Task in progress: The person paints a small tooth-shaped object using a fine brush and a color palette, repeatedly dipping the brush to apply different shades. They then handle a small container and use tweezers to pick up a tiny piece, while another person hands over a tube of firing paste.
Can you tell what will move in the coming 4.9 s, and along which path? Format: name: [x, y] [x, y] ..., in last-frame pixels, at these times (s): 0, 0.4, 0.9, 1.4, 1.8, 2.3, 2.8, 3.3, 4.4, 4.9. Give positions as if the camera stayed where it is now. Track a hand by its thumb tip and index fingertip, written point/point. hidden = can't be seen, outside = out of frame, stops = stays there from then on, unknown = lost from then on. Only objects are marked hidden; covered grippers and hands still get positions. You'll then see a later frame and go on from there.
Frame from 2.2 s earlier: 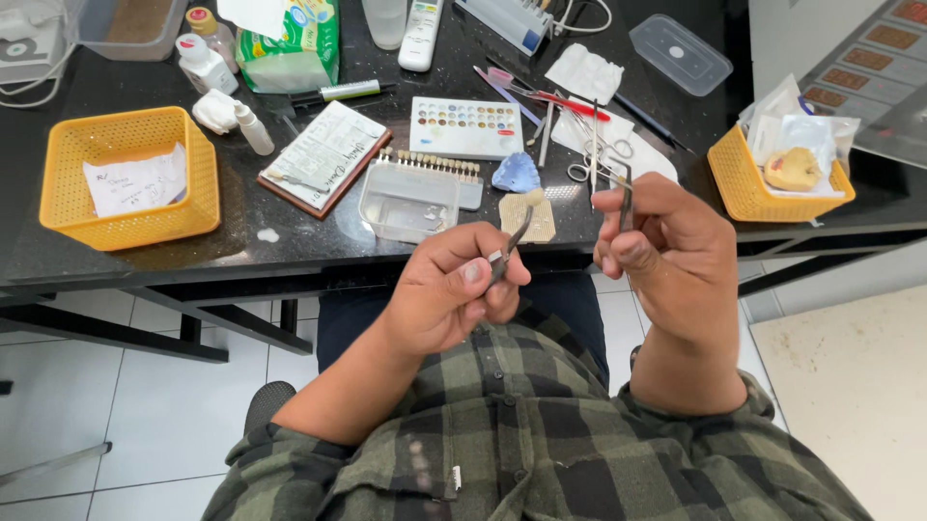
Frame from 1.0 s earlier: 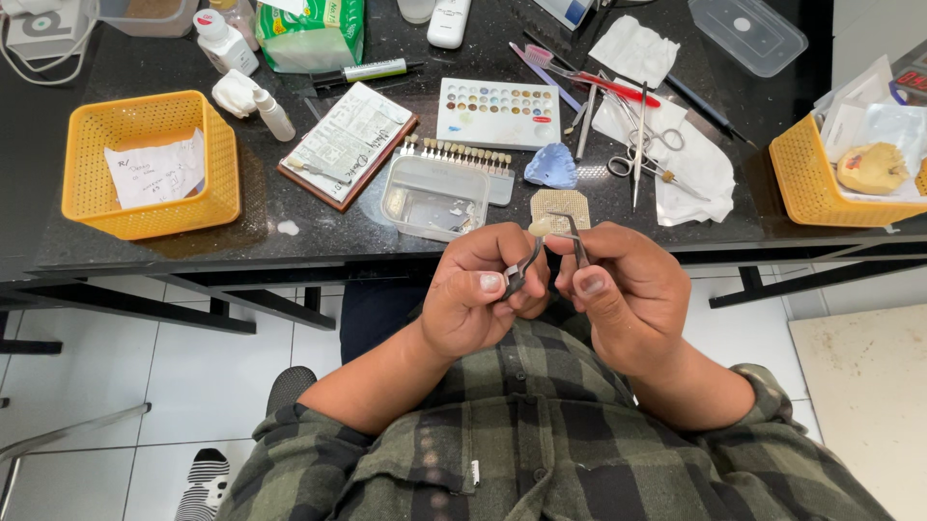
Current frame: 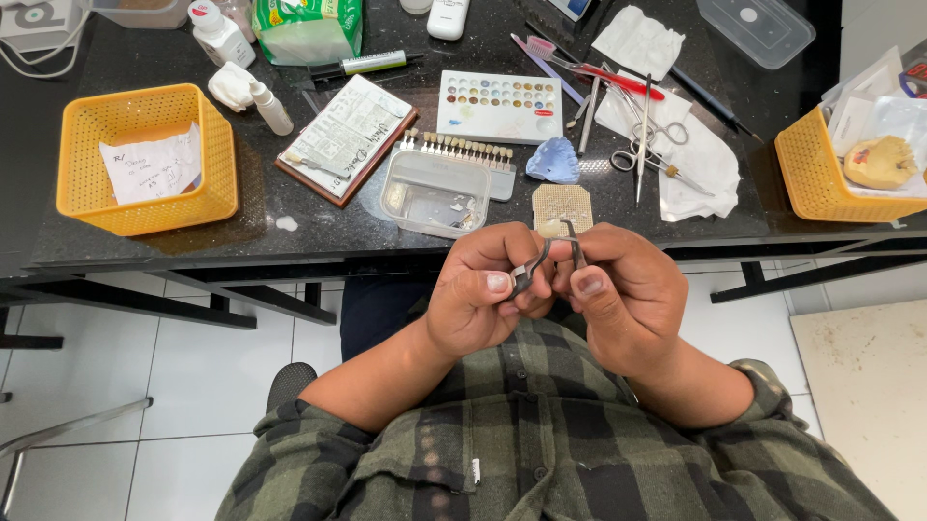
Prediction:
cross-locking metal tweezers: [523, 276] [524, 276] [526, 276] [477, 223] [327, 203] [359, 204] stops
long bent-tip metal tweezers: [578, 256] [579, 255] [583, 256] [645, 225] [684, 241] [680, 266] [642, 186] [661, 209] [608, 226] [540, 283]
small ivory tooth crown: [550, 230] [552, 231] [557, 232] [655, 155] [677, 174] [673, 206] [638, 110] [661, 140] [607, 149] [521, 232]
firing paste syringe: [364, 65] [364, 65] [364, 65] [364, 65] [364, 65] [364, 65] [417, 57] hidden [477, 267] [500, 257]
left hand: [499, 277]/[528, 290] [502, 279]/[530, 289] [503, 277]/[526, 291] [470, 228]/[486, 232] [329, 207]/[320, 195] [366, 204]/[337, 173] [424, 53]/[411, 31] unknown
right hand: [586, 273]/[560, 251] [587, 272]/[564, 252] [592, 271]/[568, 257] [671, 233]/[627, 237] [696, 246]/[671, 252] [696, 263]/[667, 271] [667, 190]/[631, 202] [688, 211]/[646, 221] [633, 226]/[594, 241] [563, 280]/[524, 288]

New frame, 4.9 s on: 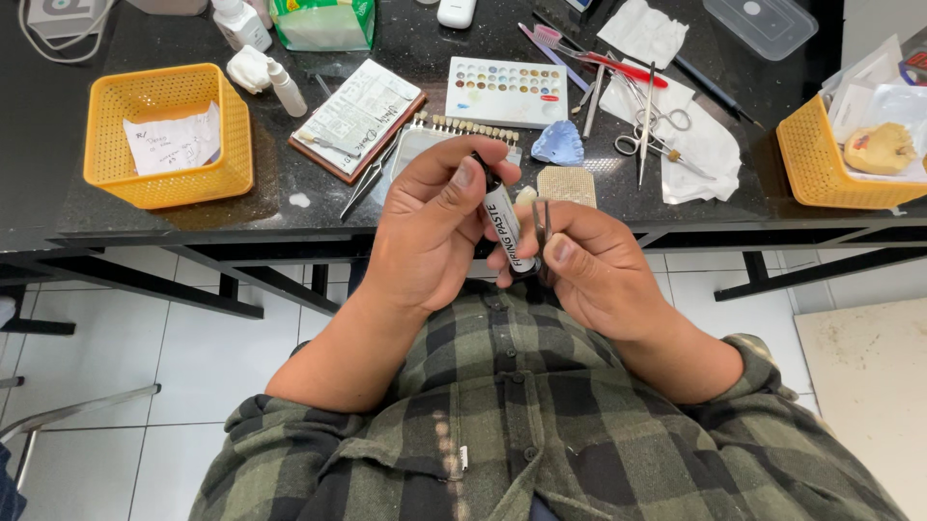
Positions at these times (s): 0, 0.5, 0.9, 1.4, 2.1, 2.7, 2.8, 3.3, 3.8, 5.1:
long bent-tip metal tweezers: [543, 246] [550, 261] [547, 268] [520, 262] [559, 288] [523, 273] [528, 271] [543, 285] [571, 274] [595, 240]
small ivory tooth crown: [526, 197] [546, 211] [528, 225] [483, 246] [546, 266] [485, 263] [495, 262] [522, 268] [573, 244] [625, 194]
firing paste syringe: [505, 224] [513, 249] [509, 254] [501, 229] [514, 268] [503, 235] [509, 235] [507, 251] [525, 259] [475, 187]
left hand: [461, 168]/[491, 154] [473, 176]/[517, 170] [472, 183]/[509, 203] [481, 188]/[498, 184] [474, 223]/[505, 241] [482, 194]/[501, 195] [482, 193]/[502, 192] [468, 215]/[496, 221] [477, 219]/[530, 226] [459, 169]/[504, 160]
right hand: [565, 241]/[528, 252] [574, 252]/[544, 279] [565, 260]/[534, 286] [538, 265]/[510, 281] [574, 276]/[549, 316] [540, 273]/[515, 291] [541, 272]/[516, 288] [560, 280]/[539, 308] [590, 270]/[566, 298] [607, 248]/[573, 260]

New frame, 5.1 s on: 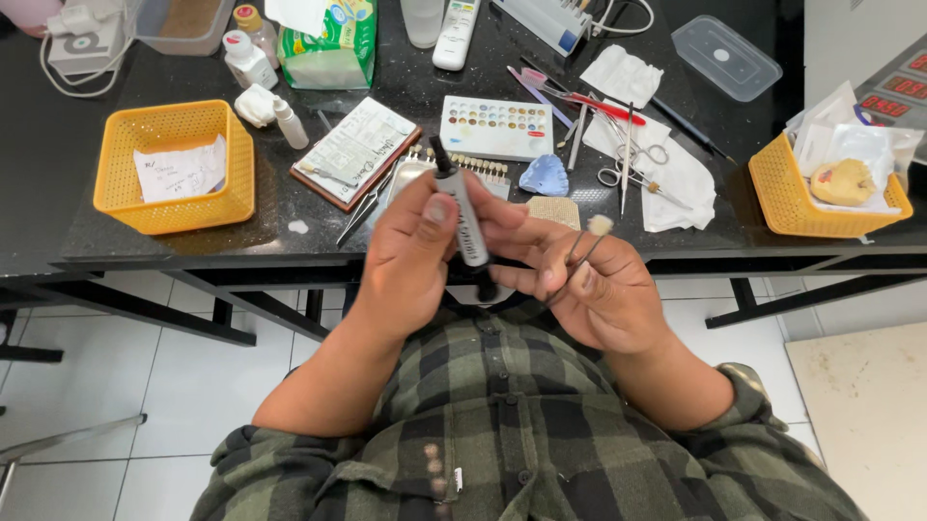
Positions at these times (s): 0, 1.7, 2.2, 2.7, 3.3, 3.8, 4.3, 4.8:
long bent-tip metal tweezers: [574, 266] [769, 173] [762, 172] [749, 181] [687, 201] [687, 194] [614, 204] [545, 277]
small ivory tooth crown: [600, 224] hidden hidden hidden [712, 144] [713, 134] [607, 153] [510, 269]
firing paste syringe: [463, 217] hidden hidden outside [213, 167] outside hidden hidden
right hand: [584, 273]/[554, 285] [777, 197]/[740, 224] [777, 191]/[740, 223] [769, 193]/[727, 222] [707, 204]/[672, 226] [706, 199]/[671, 227] [630, 213]/[594, 221] [548, 279]/[546, 250]

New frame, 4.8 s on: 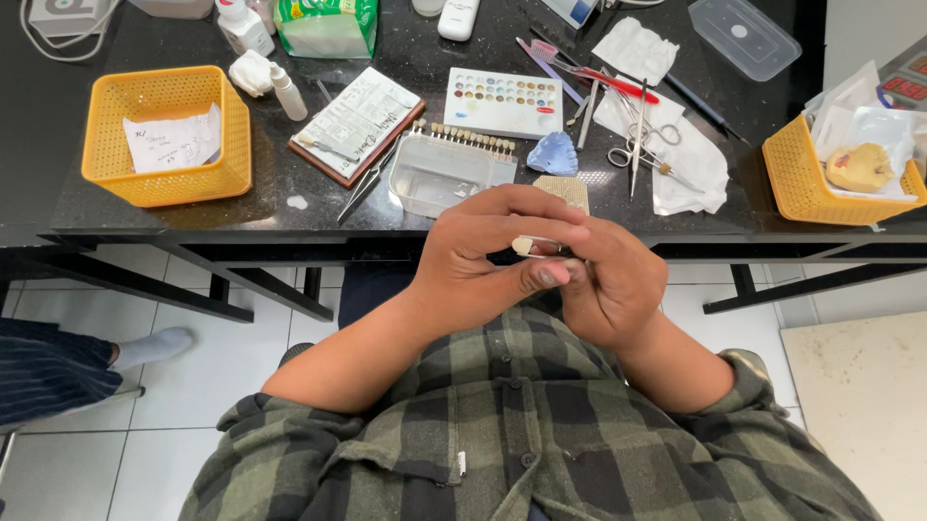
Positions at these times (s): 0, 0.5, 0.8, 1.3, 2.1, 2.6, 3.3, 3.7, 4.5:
long bent-tip metal tweezers: [559, 253] [544, 246] [526, 236] [540, 221] [561, 260] [542, 222] [551, 223] [541, 216] [489, 195]
small ivory tooth crown: [523, 245] [524, 213] [495, 190] [525, 190] [529, 180] [517, 173] [523, 173] [511, 151] [457, 115]
left hand: [566, 284]/[579, 235] [548, 262]/[559, 254] [523, 247]/[532, 242] [545, 238]/[549, 215] [547, 250]/[573, 252] [546, 230]/[548, 222] [555, 237]/[565, 222] [539, 216]/[553, 214] [499, 197]/[494, 189]
right hand: [562, 257]/[559, 226] [539, 262]/[554, 232] [529, 273]/[540, 236] [540, 250]/[528, 242] [582, 255]/[549, 256] [545, 246]/[560, 245] [548, 240]/[569, 248] [546, 250]/[557, 252] [574, 242]/[571, 233]

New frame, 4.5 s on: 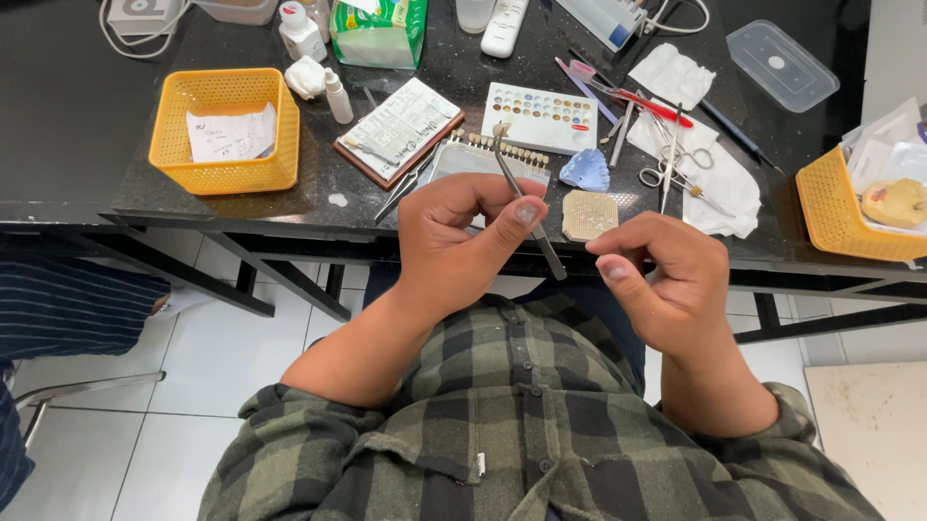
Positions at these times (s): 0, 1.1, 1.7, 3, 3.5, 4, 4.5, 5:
long bent-tip metal tweezers: [526, 207] [514, 184] [520, 195] [439, 144] [451, 169] [473, 167] [462, 177] [441, 148]
small ivory tooth crown: [501, 129] [478, 102] [482, 142] hidden [375, 95] [379, 100] [384, 105] hidden
small clear plastic container: [471, 162] [471, 162] [471, 162] [516, 187] [523, 202] [535, 227] [574, 194] [516, 209]
left hand: [536, 209]/[531, 201] [511, 170]/[521, 170] [522, 198]/[527, 188] [436, 146]/[447, 138] [447, 171]/[458, 166] [473, 168]/[482, 162] [458, 182]/[471, 173] [431, 147]/[443, 140]
right hand: [605, 258]/[601, 250] [612, 271]/[606, 259] [612, 261]/[610, 251] [554, 231]/[556, 221] [567, 240]/[566, 234] [600, 260]/[601, 251] [612, 241]/[622, 235] [562, 252]/[570, 247]

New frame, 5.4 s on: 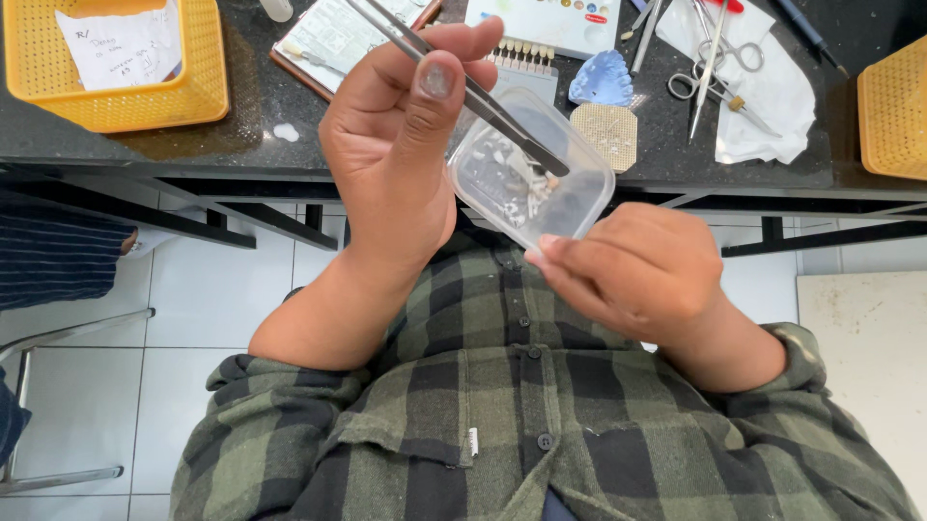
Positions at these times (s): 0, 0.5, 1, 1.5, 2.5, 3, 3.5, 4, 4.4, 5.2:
long bent-tip metal tweezers: [452, 82] [502, 132] [486, 129] [478, 124] [502, 105] [508, 106] [513, 108] [508, 103] stops
small clear plastic container: [530, 171] [531, 221] [511, 239] [507, 238] [537, 219] [541, 214] stops
left hand: [444, 78]/[463, 63] [489, 128]/[513, 119] [477, 139]/[494, 130] [467, 133]/[490, 123] [497, 112]/[515, 102] [502, 111]/[520, 101] [509, 111]/[523, 107] [502, 105]/[514, 107] stops
right hand: [539, 248]/[556, 237] [520, 308]/[520, 285] [535, 328]/[553, 301] [576, 300]/[595, 265] [529, 310]/[543, 223] [534, 301]/[546, 233] [537, 299]/[554, 243] [540, 293]/[545, 235] [539, 295]/[557, 243] [536, 297]/[546, 250]

